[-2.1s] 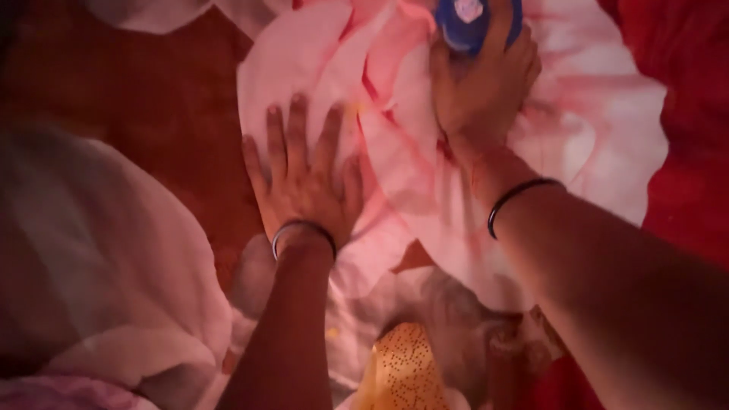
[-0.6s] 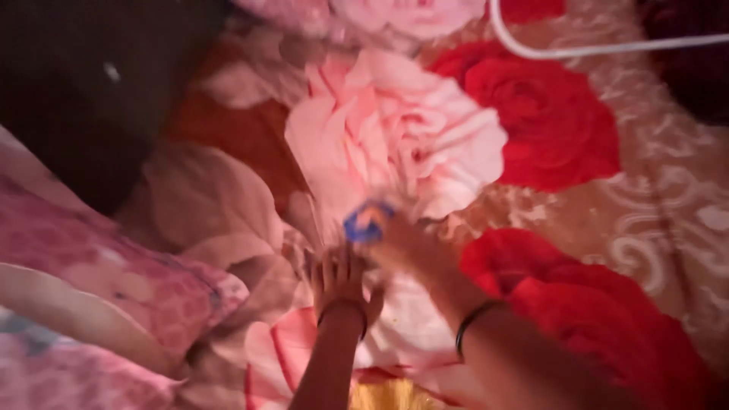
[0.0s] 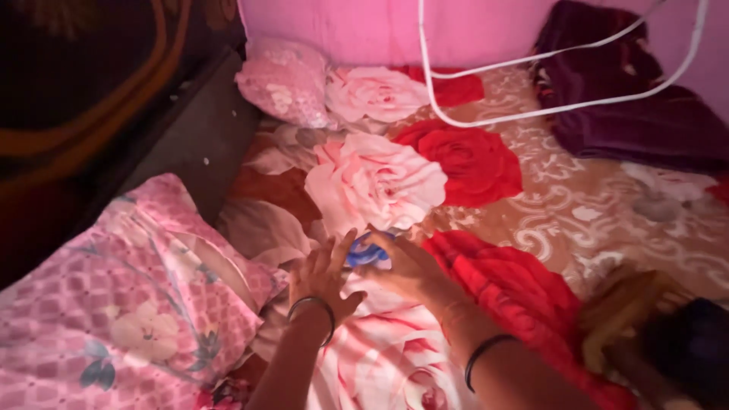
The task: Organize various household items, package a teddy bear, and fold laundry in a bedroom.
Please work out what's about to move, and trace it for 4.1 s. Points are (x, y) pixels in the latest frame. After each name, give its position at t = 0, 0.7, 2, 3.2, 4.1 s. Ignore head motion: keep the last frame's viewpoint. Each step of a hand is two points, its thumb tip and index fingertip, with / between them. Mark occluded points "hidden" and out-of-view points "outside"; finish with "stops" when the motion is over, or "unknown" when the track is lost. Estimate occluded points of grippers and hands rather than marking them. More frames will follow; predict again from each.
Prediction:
small plastic container with blue lid: (369, 251) (567, 296) hidden hidden hidden
left hand: (361, 297)/(349, 228) (535, 343)/(586, 275) unknown
right hand: (361, 274)/(367, 237) (607, 396)/(636, 276) unknown

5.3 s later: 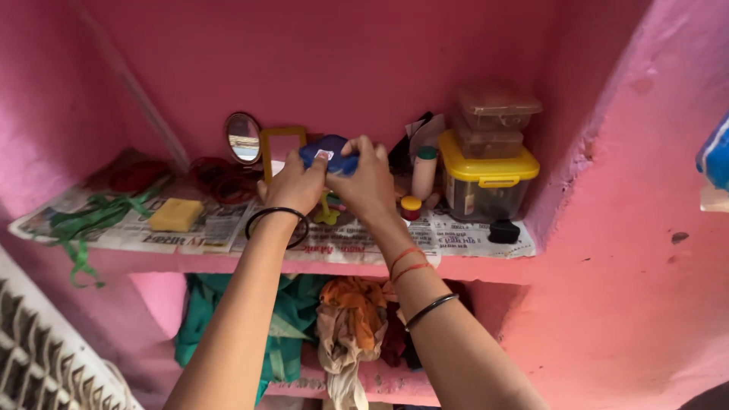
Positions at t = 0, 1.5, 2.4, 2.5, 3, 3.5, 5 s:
small plastic container with blue lid: (329, 157) (257, 194) (261, 210) (261, 213) (261, 213) (261, 213) hidden
left hand: (323, 153)/(298, 149) (254, 187)/(242, 184) (315, 195)/(266, 146) (337, 201)/(293, 146) (473, 211)/(449, 124) (603, 313)/(640, 197) unknown
right hand: (325, 171)/(351, 153) (303, 208)/(317, 179) (346, 204)/(355, 170) (371, 201)/(383, 166) (517, 217)/(553, 167) (654, 341)/(726, 273) unknown

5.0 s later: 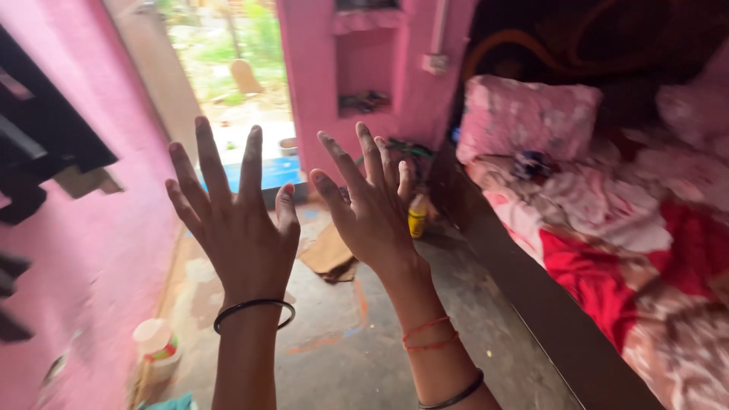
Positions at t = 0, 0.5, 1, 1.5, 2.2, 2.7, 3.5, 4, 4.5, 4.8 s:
left hand: (287, 193)/(255, 130) (416, 172)/(406, 108) (531, 133)/(538, 84) (571, 114)/(581, 73) (634, 95)/(652, 37) outside outside outside outside unknown
right hand: (315, 181)/(324, 137) (449, 146)/(469, 107) (561, 113)/(584, 80) (596, 98)/(618, 75) (649, 89)/(690, 67) outside outside outside unknown

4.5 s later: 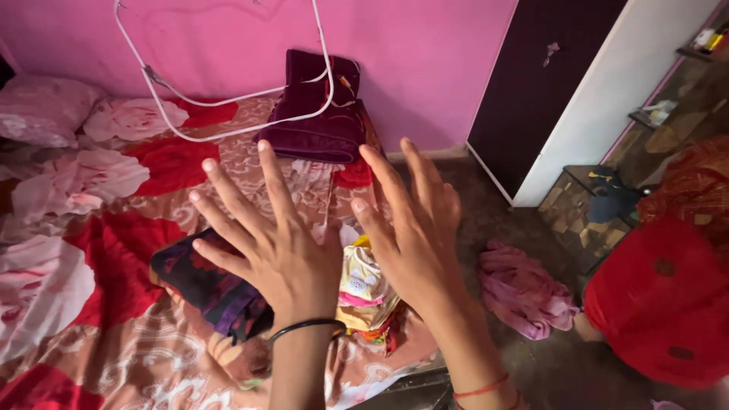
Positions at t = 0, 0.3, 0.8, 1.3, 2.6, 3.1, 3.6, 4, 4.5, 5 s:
left hand: (323, 223)/(257, 148) (367, 194)/(313, 118) (460, 151)/(438, 84) (447, 98)/(428, 82) (381, 35)/(376, 26) (371, 24)/(365, 19) (335, 5)/(329, 0) (317, 6)/(311, 1) (312, 13)/(299, 3) (303, 19)/(294, 11)
right hand: (358, 204)/(370, 150) (417, 166)/(427, 117) (520, 125)/(525, 86) (490, 82)/(491, 52) (406, 16)/(404, 5) (380, 12)/outside outside outside (295, 2)/outside outside

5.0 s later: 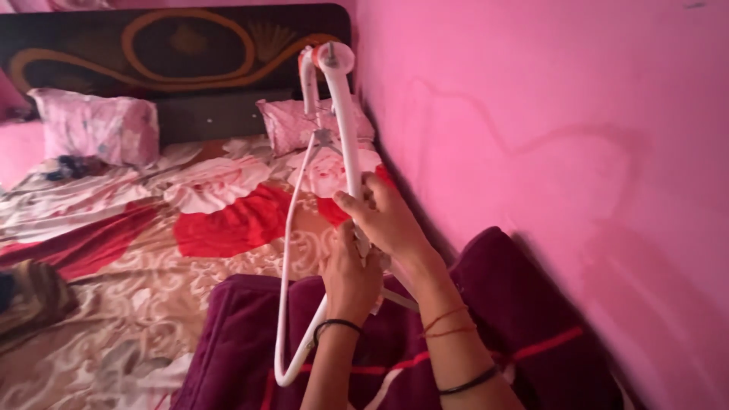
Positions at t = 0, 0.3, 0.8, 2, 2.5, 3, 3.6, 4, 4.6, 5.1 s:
white tubular folding cradle frame with red grips: (330, 194) (338, 202) (346, 190) (325, 255) (351, 317) (345, 326) outside outside outside outside
left hand: (373, 248)/(352, 220) (376, 254)/(369, 235) (368, 286)/(366, 259) (218, 347)/(236, 324) (310, 277)/(383, 276) (346, 280)/(347, 242) outside/(349, 339) unknown
right hand: (336, 195)/(344, 192) (344, 134)/(348, 120) (347, 117)/(346, 150) outside outside unknown

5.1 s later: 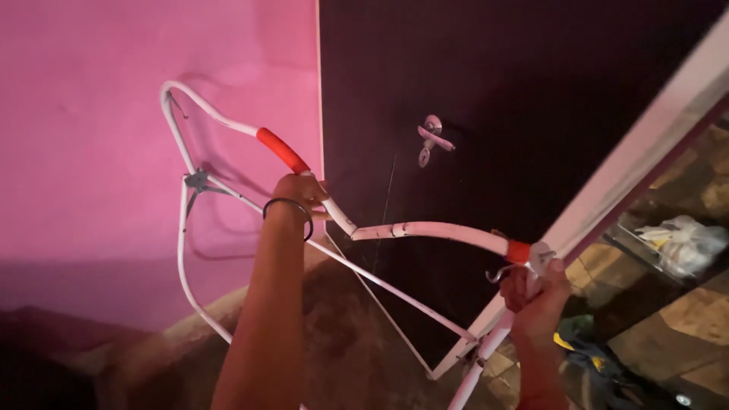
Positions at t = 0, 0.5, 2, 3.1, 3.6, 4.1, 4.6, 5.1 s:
white tubular folding cradle frame with red grips: (330, 256) (350, 291) outside (322, 205) (322, 205) (322, 205) (322, 205) hidden
left hand: (325, 193)/(320, 180) (372, 238)/(363, 222) outside (307, 161)/(264, 142) (283, 204)/(223, 179) (255, 284)/(176, 277) outside outside
right hand: (565, 260)/(536, 282) (552, 353)/(544, 357) outside (343, 152)/(352, 129) (314, 184)/(318, 142) (263, 228)/(256, 171) (141, 358)/(98, 289) outside

